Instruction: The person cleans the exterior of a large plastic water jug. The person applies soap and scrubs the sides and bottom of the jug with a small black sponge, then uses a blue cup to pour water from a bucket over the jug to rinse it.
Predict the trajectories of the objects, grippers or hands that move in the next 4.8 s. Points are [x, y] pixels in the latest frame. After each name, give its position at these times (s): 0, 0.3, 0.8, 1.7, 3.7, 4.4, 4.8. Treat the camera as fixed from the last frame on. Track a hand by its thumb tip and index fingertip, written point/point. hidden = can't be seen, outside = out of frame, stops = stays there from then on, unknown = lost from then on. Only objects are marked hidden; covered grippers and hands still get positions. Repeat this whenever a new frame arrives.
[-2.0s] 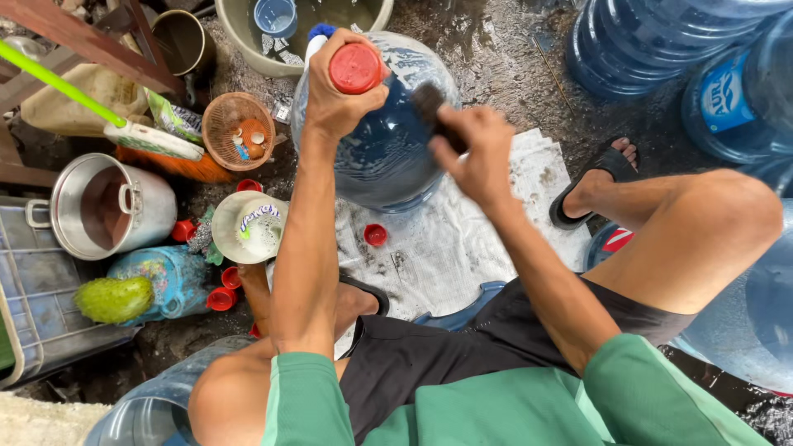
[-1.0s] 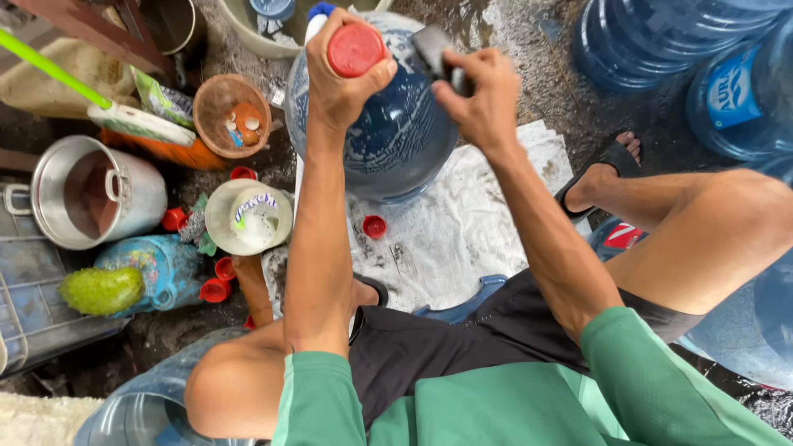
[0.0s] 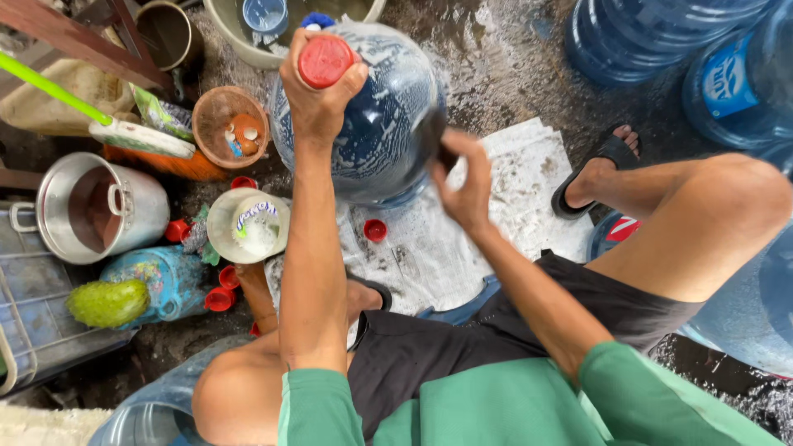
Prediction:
large blue water jug with red cap: [358, 116] [354, 118] [356, 113] [358, 112] hidden [386, 97] [390, 98]
small black scrubbing brush: [439, 142] [450, 95] [456, 127] [442, 64] [355, 150] [329, 103] [346, 85]
left hand: [365, 66]/[346, 54] [359, 61]/[337, 52] [363, 61]/[341, 50] [361, 57]/[349, 55] [355, 157]/[321, 128] [341, 119]/[299, 103] [359, 102]/[333, 83]
right hand: [433, 161]/[445, 138] [445, 117]/[451, 98] [445, 143]/[459, 136] [443, 70]/[446, 51] unknown

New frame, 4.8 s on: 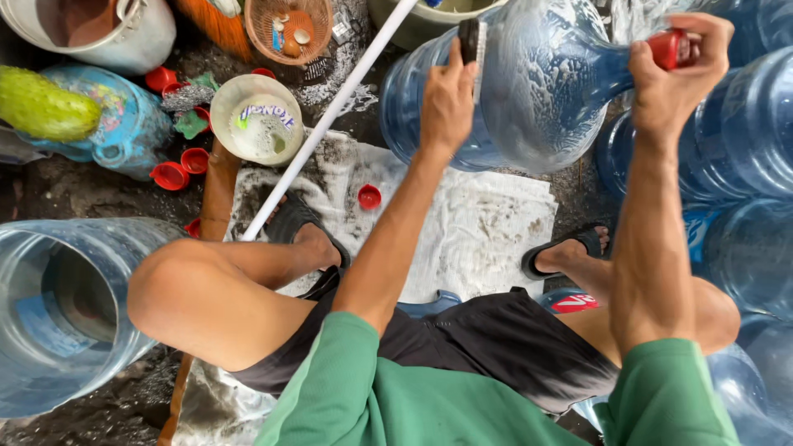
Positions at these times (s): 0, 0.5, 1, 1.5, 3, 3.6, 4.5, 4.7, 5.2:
large blue water jug with red cap: [502, 87] [509, 101] [501, 107] [499, 120] [491, 117] [487, 120] [489, 98] [495, 84] [496, 110]
small black scrubbing brush: [471, 50] [485, 86] [479, 112] [479, 129] [537, 174] [523, 73] [512, 139] [512, 55] [481, 81]
left hand: [474, 73]/[457, 41] [499, 103]/[479, 72] [495, 125]/[476, 100] [496, 139]/[476, 113] [527, 179]/[528, 151] [507, 109]/[511, 73] [497, 146]/[504, 121] [494, 96]/[504, 61] [480, 116]/[474, 80]
right hand: [640, 49]/[665, 32] [656, 101]/[684, 96] [653, 119]/[675, 105] [652, 136]/[671, 116] [654, 81]/[658, 106] [649, 81]/[654, 95] [626, 78]/[637, 83] [632, 66]/[649, 78] [627, 102]/[635, 103]

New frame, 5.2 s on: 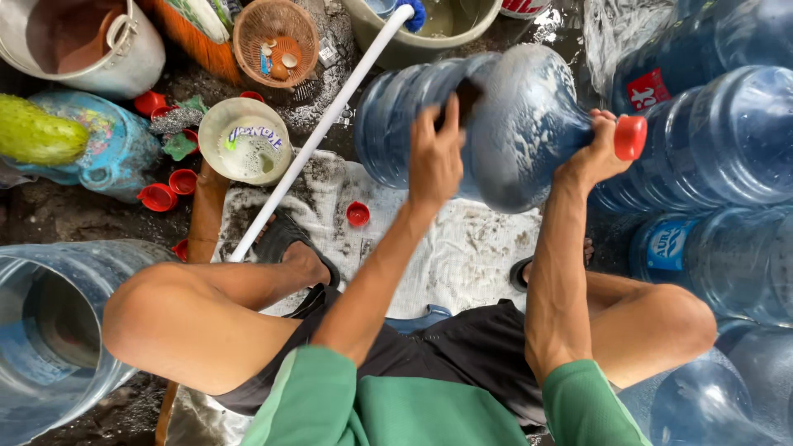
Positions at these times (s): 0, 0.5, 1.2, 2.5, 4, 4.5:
large blue water jug with red cap: [477, 128] [477, 139] [488, 124] [460, 153] [469, 176] [470, 158]
small black scrubbing brush: [461, 102] [465, 81] [471, 186] hidden [474, 114] [478, 190]
left hand: [461, 134]/[454, 101] [455, 113]/[458, 81] [467, 194]/[461, 182] [460, 89]/[465, 69] [467, 135]/[466, 112] [480, 200]/[471, 174]
right hand: [599, 119]/[606, 120] [617, 137]/[642, 142] [626, 125]/[646, 137] [593, 149]/[610, 140] [612, 157]/[624, 159] [615, 146]/[614, 150]

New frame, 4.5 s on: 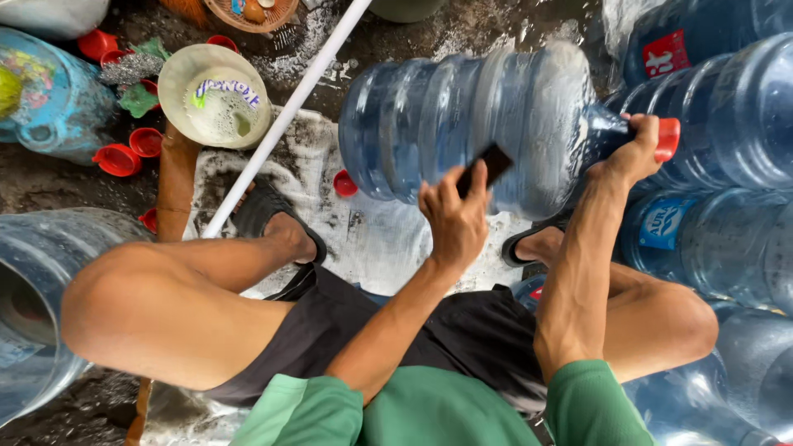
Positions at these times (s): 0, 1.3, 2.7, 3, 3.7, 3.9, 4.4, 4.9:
large blue water jug with red cap: [473, 129] [481, 121] [464, 128] [456, 149] [469, 151] [462, 151] [456, 151] [455, 149]
small black scrubbing brush: [484, 170] [456, 67] [431, 163] [433, 65] [455, 113] [453, 124] [461, 119] [466, 103]
left hand: [485, 180]/[479, 152] [470, 97]/[454, 72] [446, 184]/[425, 160] [439, 78]/[430, 77] [463, 132]/[450, 103] [462, 147]/[454, 116] [451, 142]/[460, 113] [450, 136]/[467, 105]
right hand: [638, 122]/[636, 126] [643, 124]/[646, 138] [626, 99]/[647, 106] [618, 133]/[636, 119] [631, 136]/[642, 132] [627, 137]/[640, 127] [619, 136]/[633, 125] [621, 131]/[635, 121]

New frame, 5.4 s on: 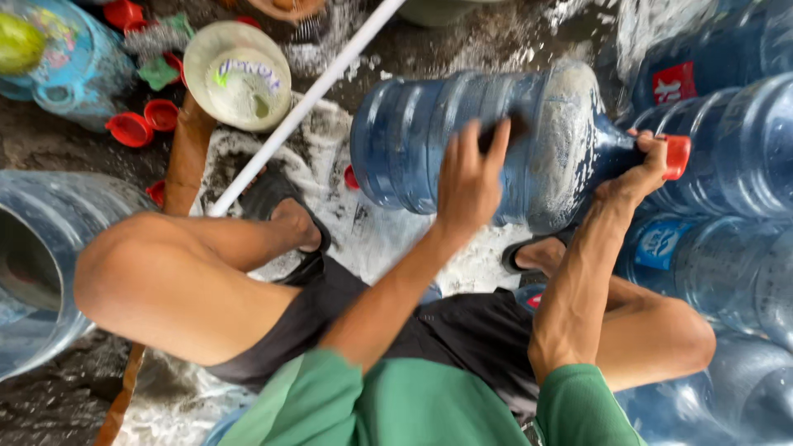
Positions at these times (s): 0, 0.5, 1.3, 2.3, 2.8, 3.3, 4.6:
large blue water jug with red cap: [483, 146] [487, 133] [466, 145] [458, 155] [471, 153] [480, 161] [476, 151]
small black scrubbing brush: [502, 131] [514, 123] hidden [247, 85] [333, 56] [492, 128] [450, 159]
left hand: [490, 161]/[502, 127] [522, 151]/[512, 117] [505, 94]/[506, 69] [256, 107]/[235, 79] [324, 73]/[352, 48] [509, 149]/[505, 110] [456, 166]/[457, 134]
right hand: [643, 144]/[652, 148] [646, 144]/[649, 156] [604, 173]/[604, 184] [528, 161]/[545, 147] [494, 160]/[509, 142] [442, 177]/[501, 151] [495, 147]/[511, 126]

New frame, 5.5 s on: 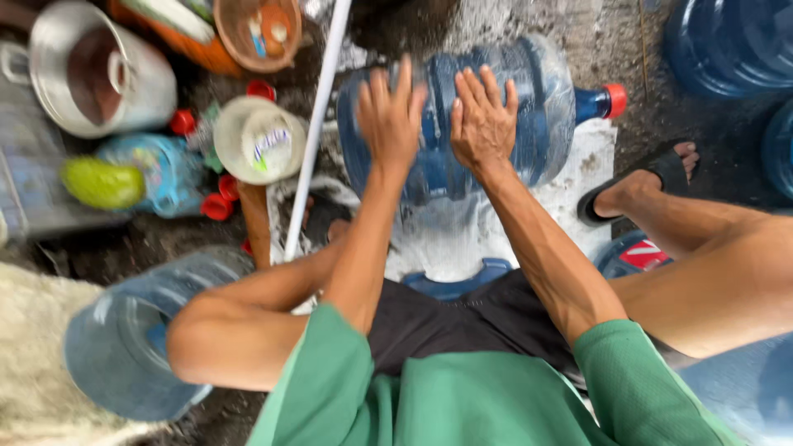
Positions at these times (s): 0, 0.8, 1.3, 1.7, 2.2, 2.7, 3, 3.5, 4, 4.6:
large blue water jug with red cap: [458, 119] [454, 113] [453, 107] [451, 113] [454, 107] [450, 103] [453, 95] [457, 114] [455, 103] [454, 107]
small black scrubbing brush: hidden [405, 166] [400, 142] [396, 174] [395, 163] [402, 135] [413, 150] [424, 118] [434, 84] [463, 30]
left hand: [419, 88]/[403, 65] [416, 166]/[407, 151] [411, 143]/[414, 145] [408, 179]/[392, 164] [412, 168]/[390, 151] [418, 144]/[403, 127] [416, 164]/[415, 149] [447, 76]/[430, 48] [452, 94]/[445, 61] [479, 51]/[476, 8]
right hand: [453, 97]/[456, 69] [454, 78]/[456, 58] [451, 76]/[456, 56] [453, 71]/[456, 53] [453, 65]/[459, 45] [451, 76]/[458, 53] [450, 75]/[456, 52] [488, 107]/[480, 80] [488, 98]/[496, 59] [494, 94]/[496, 59]

